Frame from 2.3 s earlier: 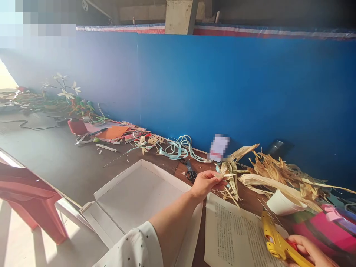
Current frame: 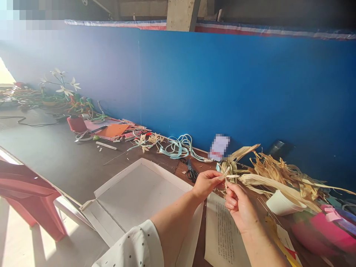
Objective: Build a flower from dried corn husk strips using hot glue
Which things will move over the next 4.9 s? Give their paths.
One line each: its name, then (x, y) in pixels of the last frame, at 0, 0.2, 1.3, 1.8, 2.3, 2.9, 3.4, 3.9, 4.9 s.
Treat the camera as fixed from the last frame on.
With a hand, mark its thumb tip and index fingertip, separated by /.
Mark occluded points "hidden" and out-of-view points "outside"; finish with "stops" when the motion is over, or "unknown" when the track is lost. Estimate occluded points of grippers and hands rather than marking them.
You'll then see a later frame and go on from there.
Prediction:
left hand: (225, 177)/(226, 177) (226, 178)/(227, 178) (226, 179)/(226, 178) (228, 180)/(227, 179) (229, 182)/(227, 180) (231, 183)/(228, 183) (230, 183)/(227, 183) (227, 179)/(225, 179) (228, 179)/(227, 179)
right hand: (227, 181)/(229, 188) (227, 181)/(226, 183) (230, 184)/(229, 179) (229, 185)/(229, 182) (231, 183)/(230, 181) (232, 183)/(230, 183) (233, 181)/(231, 184) (235, 175)/(234, 179) (229, 183)/(229, 179)

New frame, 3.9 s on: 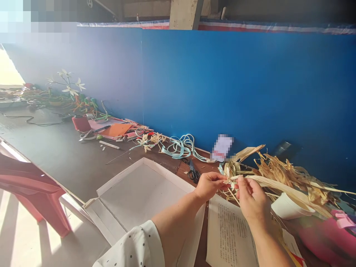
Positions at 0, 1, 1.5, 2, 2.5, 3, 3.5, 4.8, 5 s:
small corn husk flower: (231, 179) (231, 177) (236, 181) (237, 180) (240, 181) (240, 181) (235, 180) (237, 183) (236, 184)
left hand: (231, 181)/(228, 180) (231, 181)/(231, 181) (232, 185)/(235, 182) (228, 188)/(240, 183) (232, 196)/(242, 184) (232, 195)/(240, 181) (234, 183)/(231, 181) (236, 185)/(233, 185) (236, 185)/(232, 185)
right hand: (239, 177)/(238, 181) (232, 185)/(232, 181) (236, 185)/(236, 184) (238, 185)/(239, 184) (241, 186)/(241, 184) (241, 185)/(240, 184) (236, 184)/(236, 183) (246, 184)/(245, 180) (243, 184)/(242, 184)

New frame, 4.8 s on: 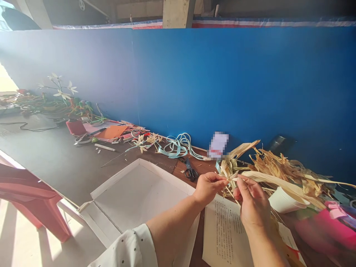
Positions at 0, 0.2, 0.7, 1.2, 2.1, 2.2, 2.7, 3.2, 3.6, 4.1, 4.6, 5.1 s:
small corn husk flower: (231, 179) (230, 180) (229, 180) (228, 179) (221, 172) (222, 173) (225, 178) (226, 178) (229, 178) (238, 177) (230, 179) (230, 181)
left hand: (230, 181)/(227, 182) (230, 181)/(227, 182) (229, 180)/(226, 182) (228, 180)/(224, 183) (224, 175)/(222, 177) (223, 175)/(222, 177) (228, 180)/(226, 181) (223, 181)/(227, 179) (227, 184)/(234, 180) (232, 188)/(236, 180) (227, 174)/(228, 185) (229, 181)/(226, 186)
right hand: (240, 179)/(240, 176) (237, 180)/(237, 180) stops

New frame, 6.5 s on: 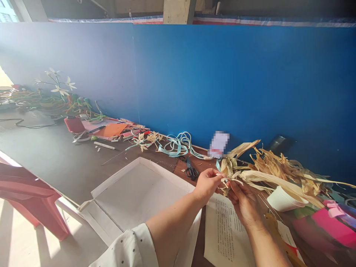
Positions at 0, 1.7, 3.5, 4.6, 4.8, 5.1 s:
left hand: (228, 174)/(221, 177) (230, 178)/(225, 183) (226, 176)/(220, 178) (230, 183)/(230, 183) (233, 185)/(231, 186) (232, 185)/(231, 187)

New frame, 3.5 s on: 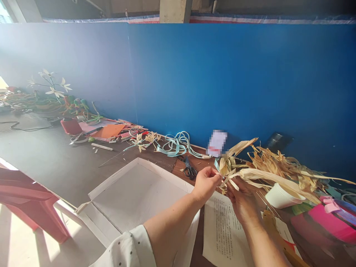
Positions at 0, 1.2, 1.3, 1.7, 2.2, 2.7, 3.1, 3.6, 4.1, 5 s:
small corn husk flower: (228, 179) (229, 181) (231, 183) (231, 182) (228, 179) (230, 179) (231, 181) (223, 181) (222, 182) (218, 188)
left hand: (224, 174)/(218, 177) (228, 181)/(228, 181) (230, 183)/(229, 185) (230, 183)/(229, 185) (225, 174)/(220, 173) (215, 164)/(212, 169) (213, 164)/(211, 176) (221, 170)/(214, 175) (216, 167)/(212, 164) (223, 174)/(216, 178)

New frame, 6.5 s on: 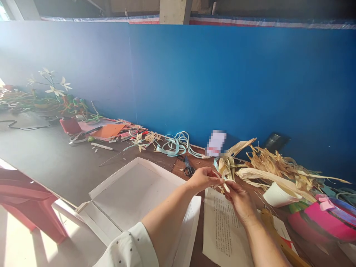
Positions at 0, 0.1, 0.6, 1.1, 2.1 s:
left hand: (227, 182)/(220, 179) (227, 181)/(221, 178) (227, 180)/(221, 178) (223, 171)/(220, 177) (226, 179)/(221, 179)

